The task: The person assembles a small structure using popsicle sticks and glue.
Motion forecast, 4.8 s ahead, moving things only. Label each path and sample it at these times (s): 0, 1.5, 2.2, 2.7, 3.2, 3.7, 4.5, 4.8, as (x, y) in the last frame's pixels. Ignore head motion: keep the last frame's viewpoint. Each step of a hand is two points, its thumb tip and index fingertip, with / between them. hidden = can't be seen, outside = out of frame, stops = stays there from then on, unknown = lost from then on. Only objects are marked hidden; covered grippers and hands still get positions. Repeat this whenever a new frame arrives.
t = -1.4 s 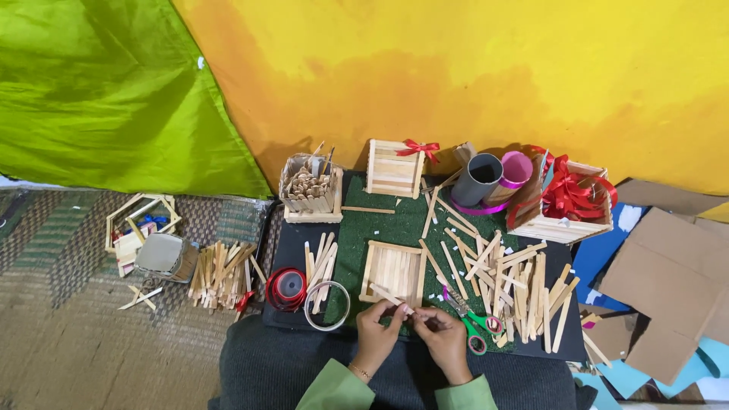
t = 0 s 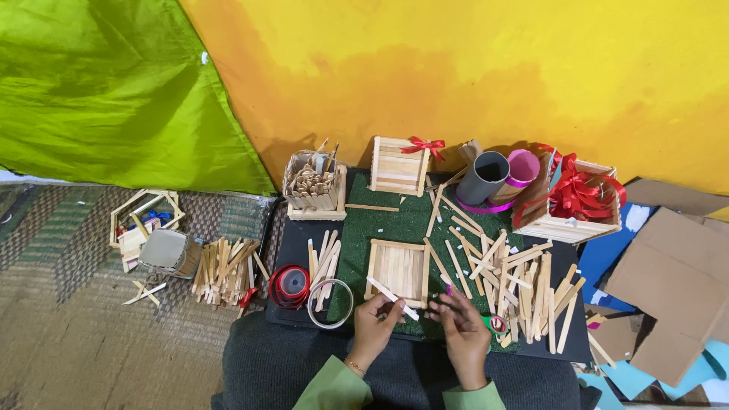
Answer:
wooden popsicle stick: (393, 298) (366, 316) (367, 264) (366, 265) (371, 272) stops
left hand: (404, 304)/(403, 309) (376, 328)/(378, 324) (370, 274)/(362, 265) (365, 269)/(363, 265) (371, 275)/(367, 271) stops
right hand: (444, 313)/(452, 288) (387, 354)/(387, 345) (411, 329)/(411, 319) stops

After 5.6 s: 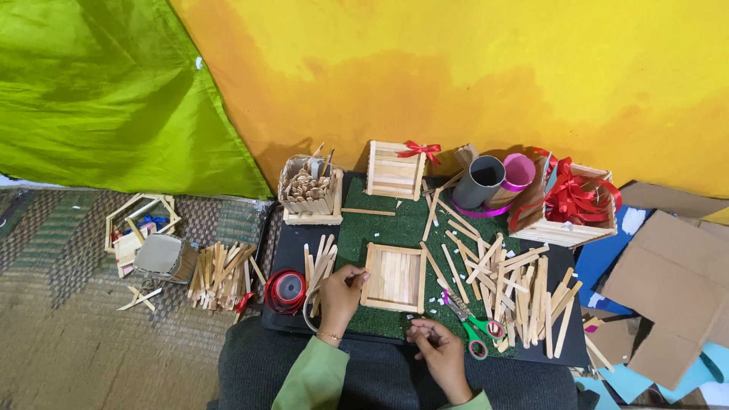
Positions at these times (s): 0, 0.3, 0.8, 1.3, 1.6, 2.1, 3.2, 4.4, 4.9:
left hand: (365, 277)/(364, 275) (365, 277)/(364, 277) (365, 276)/(362, 277) (365, 277)/(363, 277) (365, 277)/(361, 278) (364, 278)/(363, 277) (367, 251)/(367, 252) (364, 294)/(360, 269) (362, 292)/(360, 289)

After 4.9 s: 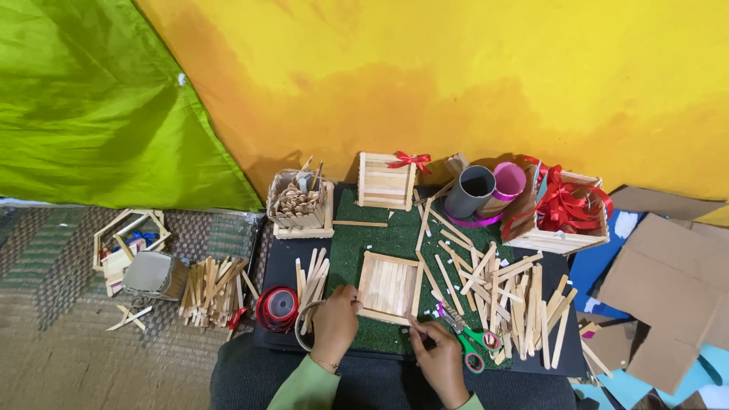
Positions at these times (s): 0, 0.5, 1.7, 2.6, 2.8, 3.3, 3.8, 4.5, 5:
square popsicle-stick box: (390, 288) (392, 284) (382, 278) (377, 281) stops
white tape roll: (316, 326) (316, 326) (316, 326) (330, 323) (337, 336) (335, 339) (331, 334) (327, 329) (327, 329)
wooden popsicle stick: (362, 281) (366, 276) (355, 268) hidden hidden hidden hidden hidden hidden
wooden popsicle stick: hidden hidden hidden hidden hidden (457, 282) (433, 288) (399, 307) (412, 305)
left hand: (356, 305)/(353, 301) (360, 317)/(356, 284) (353, 306)/(347, 290) (335, 347)/(334, 337) (346, 354)/(344, 343) (347, 361)/(345, 355) (345, 355)/(343, 347) (398, 334)/(399, 324) (410, 333)/(412, 322)
right hand: (412, 332)/(412, 327) (417, 327)/(415, 318) (410, 318)/(412, 304) (474, 343)/(476, 331) (469, 325)/(474, 310) (465, 306)/(465, 298) (439, 324)/(436, 306) (408, 339)/(405, 330) (419, 332)/(418, 324)

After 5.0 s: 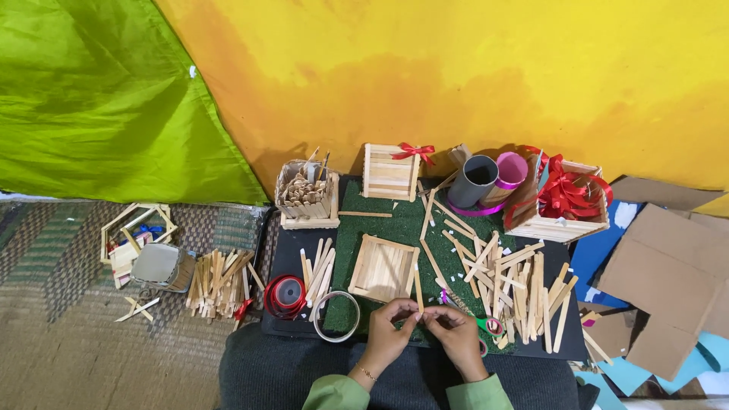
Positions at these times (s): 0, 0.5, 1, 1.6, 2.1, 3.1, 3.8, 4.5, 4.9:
wooden popsicle stick: (418, 293) (413, 292) (414, 293) (412, 297) (408, 297) (412, 297) (427, 310) (426, 308) (411, 310)
left hand: (417, 319)/(418, 308) (414, 319)/(417, 310) (415, 316)/(417, 310) (416, 316)/(416, 310) (415, 316)/(415, 310) (407, 316)/(408, 313) (408, 317)/(410, 310) (405, 313)/(408, 307) (402, 309)/(402, 300)
right hand: (425, 319)/(424, 311) (424, 322)/(422, 314) (426, 321)/(425, 315) (425, 320)/(424, 314) (423, 320)/(422, 313) (435, 315)/(448, 310) (456, 314)/(467, 307) (454, 313)/(458, 294) (444, 325)/(443, 314)

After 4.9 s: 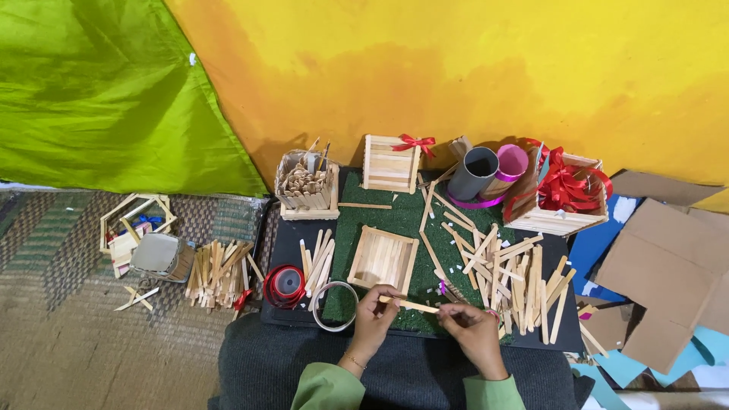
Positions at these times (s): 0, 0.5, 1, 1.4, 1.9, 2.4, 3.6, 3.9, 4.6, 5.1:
wooden popsicle stick: (409, 304) (407, 307) (408, 307) (410, 304) (404, 323) (390, 307) (376, 287) stops
left hand: (400, 303)/(400, 294) (399, 304)/(400, 297) (399, 302)/(400, 297) (398, 300)/(398, 297) (390, 335)/(392, 328) (363, 312)/(364, 290) (348, 284)/(349, 279) stops
right hand: (442, 320)/(441, 309) (433, 328)/(433, 322) (436, 323)/(437, 319) (448, 310)/(452, 293) (440, 310)/(462, 282) (440, 308)/(448, 296) (408, 301)/(412, 301) (409, 302)/(413, 307) stops

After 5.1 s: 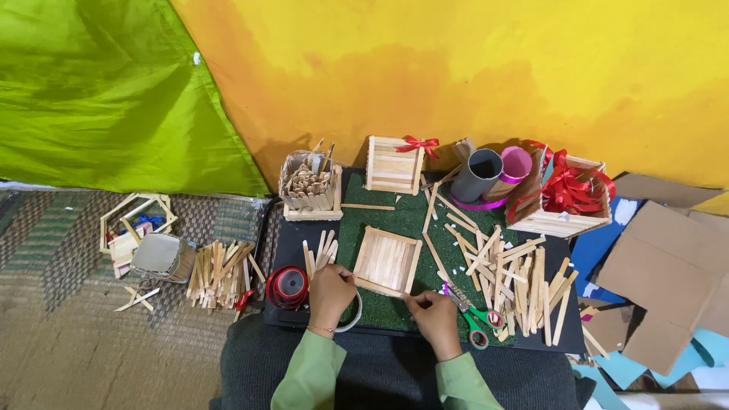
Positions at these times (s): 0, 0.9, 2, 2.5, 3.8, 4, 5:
wooden popsicle stick: (379, 287) (391, 297) stops
wooden popsicle stick: hidden (497, 270) (458, 285) (437, 287) (427, 307) (437, 299) (384, 235)
left hand: (349, 278)/(349, 280) (355, 313)/(351, 298) (349, 325)/(328, 304) (352, 324)/(327, 306) (398, 340)/(404, 335) (397, 347)/(406, 353) (360, 234)/(360, 228)
right hand: (407, 299)/(411, 307) (495, 299)/(501, 298) (458, 301)/(456, 291) (437, 302)/(435, 294) (423, 318)/(421, 316) (434, 308)/(432, 307) (398, 237)/(401, 231)

